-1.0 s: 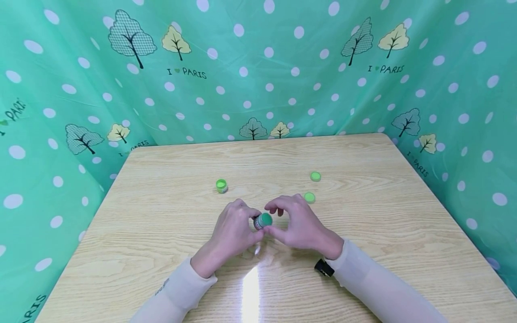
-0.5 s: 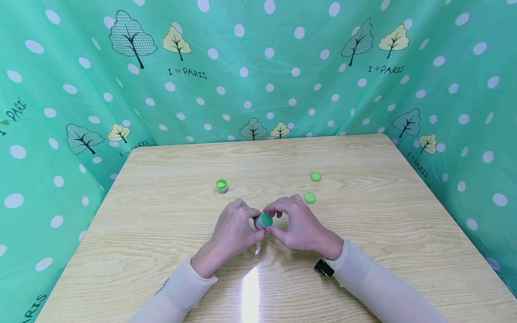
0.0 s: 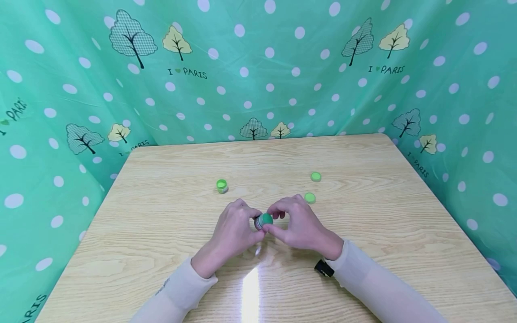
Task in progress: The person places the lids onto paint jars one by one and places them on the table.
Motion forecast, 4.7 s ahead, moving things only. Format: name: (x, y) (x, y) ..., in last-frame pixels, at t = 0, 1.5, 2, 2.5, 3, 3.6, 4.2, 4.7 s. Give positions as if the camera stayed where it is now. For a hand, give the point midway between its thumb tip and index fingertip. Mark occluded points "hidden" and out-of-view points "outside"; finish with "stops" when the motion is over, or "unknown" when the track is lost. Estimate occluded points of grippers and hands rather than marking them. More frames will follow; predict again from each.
dark green paint jar with lid: (263, 221) (263, 220) (261, 220) (260, 216) (252, 211) (228, 202) (207, 200) (198, 200)
left hand: (260, 228) (260, 227) (259, 227) (258, 223) (249, 215) (225, 205) (205, 205) (196, 203)
right hand: (262, 225) (263, 225) (265, 220) (268, 215) (270, 215) (278, 216) (287, 212) (295, 209)

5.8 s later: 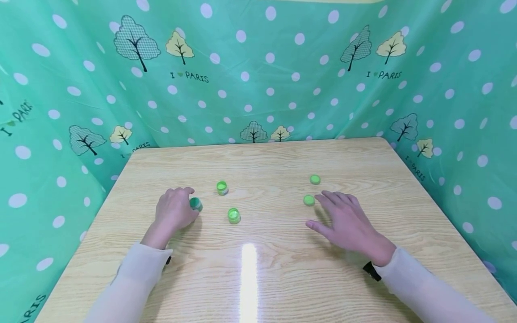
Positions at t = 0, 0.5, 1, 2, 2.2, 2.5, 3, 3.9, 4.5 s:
light green paint jar: (233, 215) (233, 215) (233, 215) (234, 215) (234, 215) (236, 215) (240, 215) (246, 217) (249, 218)
left hand: (190, 202) (205, 208) (227, 215) (232, 220) (232, 222) (234, 221) (237, 221) (243, 224) (246, 224)
right hand: (310, 211) (312, 212) (311, 215) (308, 221) (308, 222) (307, 220) (302, 217) (302, 208) (302, 203)

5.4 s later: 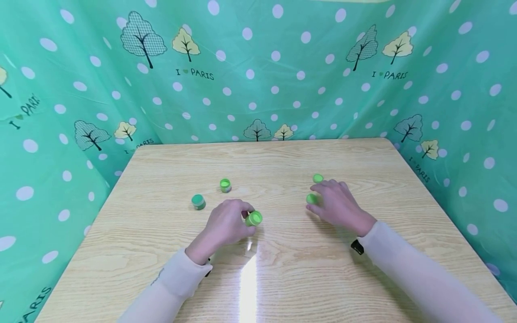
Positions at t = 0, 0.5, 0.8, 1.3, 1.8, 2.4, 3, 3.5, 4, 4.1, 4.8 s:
light green paint jar: (254, 219) (254, 220) (254, 220) (255, 221) (256, 221) (258, 223) (260, 224) (261, 224) stops
light green jar lid: (312, 199) (311, 199) (311, 198) (311, 199) (307, 202) (304, 202) (299, 203) (294, 206) (289, 210) (288, 210) (283, 216)
left hand: (250, 225) (251, 226) (251, 226) (252, 227) (253, 227) (255, 229) (256, 230) (257, 232) stops
right hand: (307, 199) (307, 200) (307, 202) (308, 204) (302, 204) (299, 203) (294, 205) (288, 209) (283, 212) (282, 212) (277, 219)

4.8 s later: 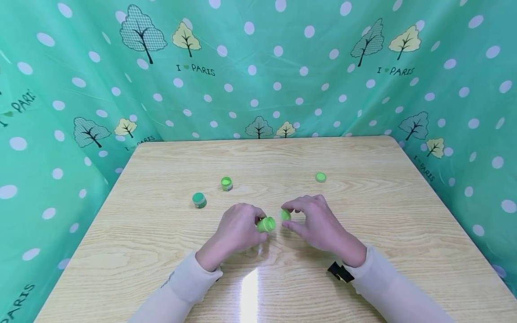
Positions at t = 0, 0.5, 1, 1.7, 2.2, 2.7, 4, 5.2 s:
light green jar lid: (285, 215) (283, 218) (277, 221) stops
right hand: (280, 219) (277, 222) (274, 224) (271, 226) (270, 228) (269, 229) (270, 230) (271, 233)

